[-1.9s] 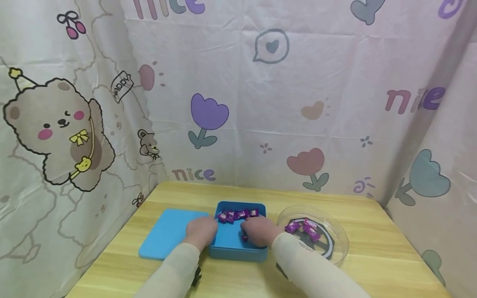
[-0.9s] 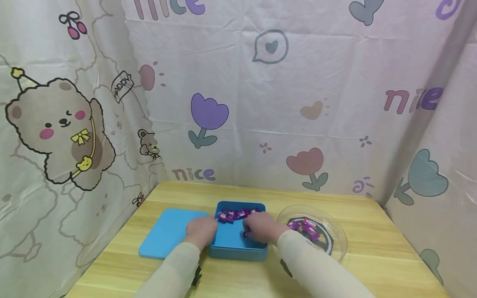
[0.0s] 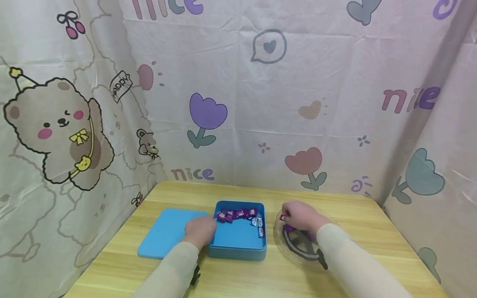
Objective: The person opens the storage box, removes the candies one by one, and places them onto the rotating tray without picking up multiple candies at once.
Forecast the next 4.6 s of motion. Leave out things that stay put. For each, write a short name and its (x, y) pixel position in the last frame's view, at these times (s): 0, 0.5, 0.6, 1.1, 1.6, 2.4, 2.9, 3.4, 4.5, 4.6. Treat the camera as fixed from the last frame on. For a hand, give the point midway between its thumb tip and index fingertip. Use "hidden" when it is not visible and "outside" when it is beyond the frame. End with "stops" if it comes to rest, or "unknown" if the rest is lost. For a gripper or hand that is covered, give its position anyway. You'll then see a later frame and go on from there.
purple wrapped candy: (283, 218) (295, 223) (296, 222) hidden hidden hidden hidden hidden hidden hidden
white and blue wrapped candy: (261, 232) (261, 232) (261, 232) (261, 232) (261, 232) hidden hidden hidden (264, 208) (269, 209)
right hand: (282, 221) (293, 232) (294, 231) (292, 227) (274, 220) (249, 226) (249, 232) (247, 233) (258, 210) (264, 211)

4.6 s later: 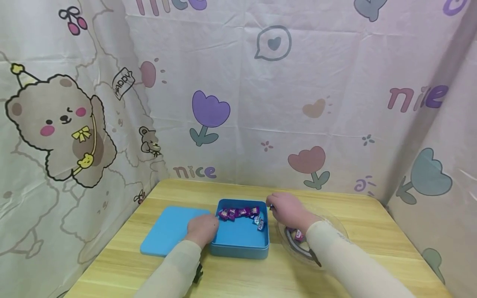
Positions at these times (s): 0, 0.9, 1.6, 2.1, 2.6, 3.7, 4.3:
white and blue wrapped candy: (272, 208) (298, 225) hidden hidden hidden (302, 232) (302, 232)
right hand: (266, 210) (295, 224) (280, 218) (260, 218) (252, 226) (251, 231) (244, 226)

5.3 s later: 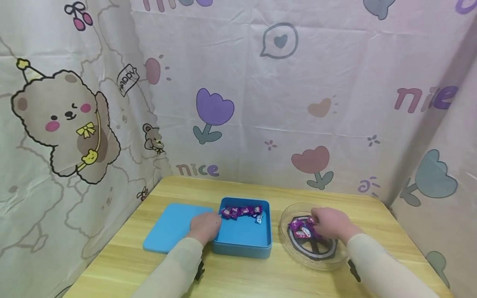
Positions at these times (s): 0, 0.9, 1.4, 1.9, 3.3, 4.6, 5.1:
white and blue wrapped candy: (314, 220) (323, 226) hidden hidden (323, 227) stops
purple wrapped candy: (257, 210) (257, 210) (257, 210) (257, 210) hidden (249, 228) (257, 212)
right hand: (315, 229) (320, 231) (304, 220) (272, 215) (247, 223) (244, 232) (254, 218)

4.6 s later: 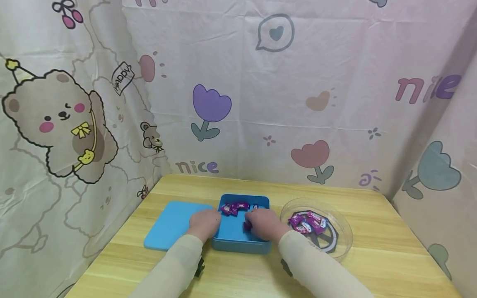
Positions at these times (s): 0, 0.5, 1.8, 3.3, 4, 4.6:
purple wrapped candy: (248, 224) (256, 209) (294, 208) (298, 211) stops
white and blue wrapped candy: (258, 222) (258, 222) (258, 222) hidden hidden (254, 212)
right hand: (244, 228) (253, 215) (290, 209) (256, 227) (253, 228) (255, 219)

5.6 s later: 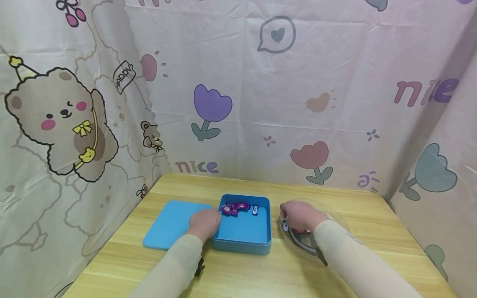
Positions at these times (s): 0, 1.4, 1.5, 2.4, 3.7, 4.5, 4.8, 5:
white and blue wrapped candy: (255, 210) hidden hidden hidden (251, 220) (288, 213) (298, 217) (298, 218)
right hand: (282, 223) (247, 215) (247, 216) (245, 225) (247, 228) (283, 216) (297, 222) (297, 224)

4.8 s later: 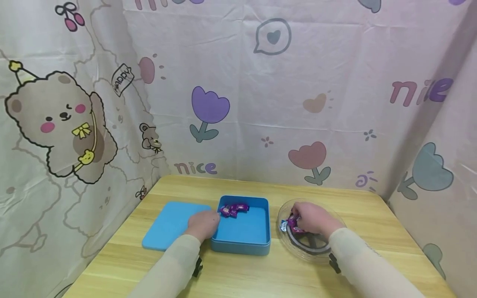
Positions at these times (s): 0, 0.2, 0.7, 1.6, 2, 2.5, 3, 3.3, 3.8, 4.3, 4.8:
purple wrapped candy: (242, 207) (242, 207) (242, 207) (242, 207) (242, 207) (244, 214) (246, 220) (247, 221) (247, 220) (257, 213) (283, 209)
right hand: (295, 222) (295, 224) (290, 218) (250, 211) (239, 214) (236, 218) (241, 223) (242, 225) (242, 223) (253, 216) (279, 213)

